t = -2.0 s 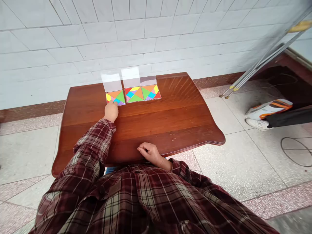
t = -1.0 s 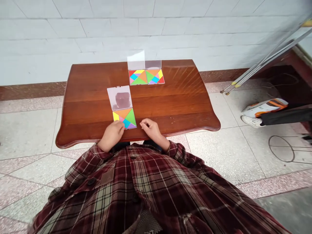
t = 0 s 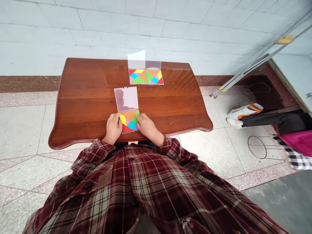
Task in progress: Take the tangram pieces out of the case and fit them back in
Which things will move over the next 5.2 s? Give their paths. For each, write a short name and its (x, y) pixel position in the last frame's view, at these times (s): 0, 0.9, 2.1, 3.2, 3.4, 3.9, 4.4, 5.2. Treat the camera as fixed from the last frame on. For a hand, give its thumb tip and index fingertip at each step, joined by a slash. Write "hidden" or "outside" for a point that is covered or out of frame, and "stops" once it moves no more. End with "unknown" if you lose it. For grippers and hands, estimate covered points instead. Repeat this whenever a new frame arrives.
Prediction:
small purple triangle: (136, 129) (136, 129) (136, 129) (136, 129) (136, 129) (138, 128) (141, 134) (141, 134)
right hand: (138, 123)/(136, 119) (139, 124)/(136, 118) (139, 124)/(138, 117) (144, 122)/(141, 113) (147, 121)/(143, 110) (140, 122)/(138, 113) (141, 122)/(139, 112) (145, 119)/(142, 108)

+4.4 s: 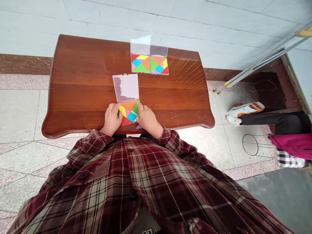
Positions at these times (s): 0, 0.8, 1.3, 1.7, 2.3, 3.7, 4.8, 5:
large green triangle: (136, 109) (141, 104) (151, 102) (153, 97) stops
large orange triangle: (129, 105) (129, 105) (129, 105) (129, 105) (129, 105) (129, 105) (127, 100) (133, 96)
small purple triangle: (139, 127) (139, 127) (139, 127) (138, 127) (149, 110) (158, 107) stops
blue square: (132, 117) (132, 117) (132, 117) (132, 117) (132, 117) (153, 110) hidden hidden
left hand: (119, 113)/(122, 105) (120, 112)/(123, 106) (120, 112)/(122, 106) (119, 113)/(120, 106) (117, 113)/(117, 106) (132, 126)/(126, 108) (129, 123)/(125, 105) (128, 122)/(124, 104)
right hand: (140, 115)/(139, 104) (145, 112)/(142, 100) (155, 107)/(155, 99) (144, 122)/(142, 118) (152, 111)/(151, 110) (155, 107)/(155, 106) (133, 102)/(129, 103) (139, 96)/(136, 96)

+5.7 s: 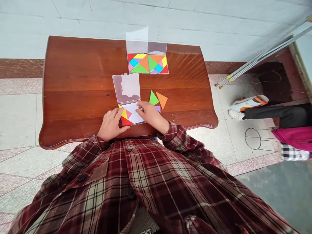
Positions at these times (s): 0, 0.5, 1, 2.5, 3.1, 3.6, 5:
small pink triangle: (129, 114) (128, 112) (126, 110) (160, 100) stops
yellow parallelogram: (124, 113) (123, 111) (123, 110) (154, 98) stops
medium red triangle: (125, 122) (125, 122) (125, 122) (125, 120) (128, 115) (137, 109) (137, 109)
left hand: (129, 126)/(124, 108) (129, 127)/(122, 107) (129, 126)/(123, 108) (127, 125)/(124, 110) (128, 125)/(123, 109) (126, 122)/(121, 109) (123, 119)/(121, 110)
right hand: (139, 110)/(136, 106) (125, 115)/(127, 110) (124, 113)/(124, 109) (127, 122)/(125, 117) (127, 117)/(131, 118) (137, 111)/(138, 113) (139, 111)/(139, 113)

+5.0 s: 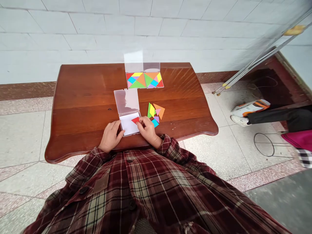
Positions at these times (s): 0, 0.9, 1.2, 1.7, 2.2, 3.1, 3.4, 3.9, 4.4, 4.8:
medium red triangle: (136, 120) (135, 124) (134, 125) (136, 122) (137, 115) stops
left hand: (124, 130)/(122, 122) (128, 134)/(123, 122) (129, 136)/(124, 122) (128, 136)/(124, 121) (129, 136)/(125, 122) (130, 136)/(125, 122) (129, 136)/(124, 122) (129, 135)/(124, 122) (127, 134)/(123, 122) (126, 132)/(122, 122)
right hand: (138, 122)/(139, 124) (137, 126)/(135, 125) (136, 126)/(134, 127) (137, 123)/(136, 124) (138, 117)/(138, 117) (138, 119)/(138, 117) (140, 118)/(140, 117) (141, 123)/(139, 123) (139, 134)/(137, 135) (141, 132)/(139, 134)

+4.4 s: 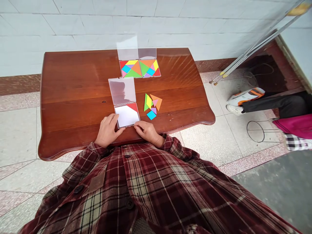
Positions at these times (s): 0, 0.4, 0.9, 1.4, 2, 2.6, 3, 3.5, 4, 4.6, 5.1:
large orange triangle: (158, 101) (158, 101) (157, 99) (159, 101) (161, 102) (166, 93) (131, 111) (131, 118) (130, 122) stops
left hand: (123, 128)/(119, 115) (122, 125)/(118, 115) (120, 124)/(118, 116) (120, 124)/(118, 117) (120, 124)/(118, 117) (118, 123)/(117, 117) (122, 126)/(118, 116) (124, 128)/(118, 115) (125, 128)/(119, 113) (124, 128)/(121, 120) (123, 127)/(122, 122)
right hand: (136, 127)/(134, 129) (138, 125)/(136, 127) (156, 106)/(157, 98) (158, 107)/(162, 101) (159, 106)/(163, 101) (168, 92)/(169, 93) (135, 106)/(132, 108) (132, 112)/(130, 115) (129, 116)/(127, 120) (145, 103)/(141, 105) (157, 103)/(155, 103)

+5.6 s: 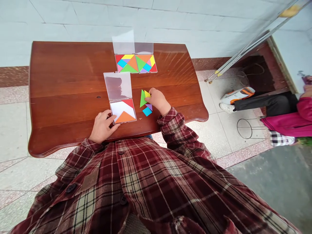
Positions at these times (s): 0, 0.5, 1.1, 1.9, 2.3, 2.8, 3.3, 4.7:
large green triangle: (143, 99) (143, 97) (139, 98) (115, 112) stops
yellow parallelogram: (147, 94) hidden hidden (155, 96) stops
left hand: (118, 124)/(118, 118) (118, 124)/(117, 117) (119, 124)/(117, 114) (117, 122)/(114, 114) (117, 121)/(114, 113) (108, 120)/(113, 113) (113, 121)/(114, 113) (111, 119)/(113, 113)
right hand: (147, 99)/(149, 94) (141, 103)/(146, 96) (140, 93)/(141, 94) (120, 110)/(119, 109) (123, 109)/(119, 110) (122, 110)/(118, 108) (132, 111)/(128, 109) (159, 100)/(159, 97)

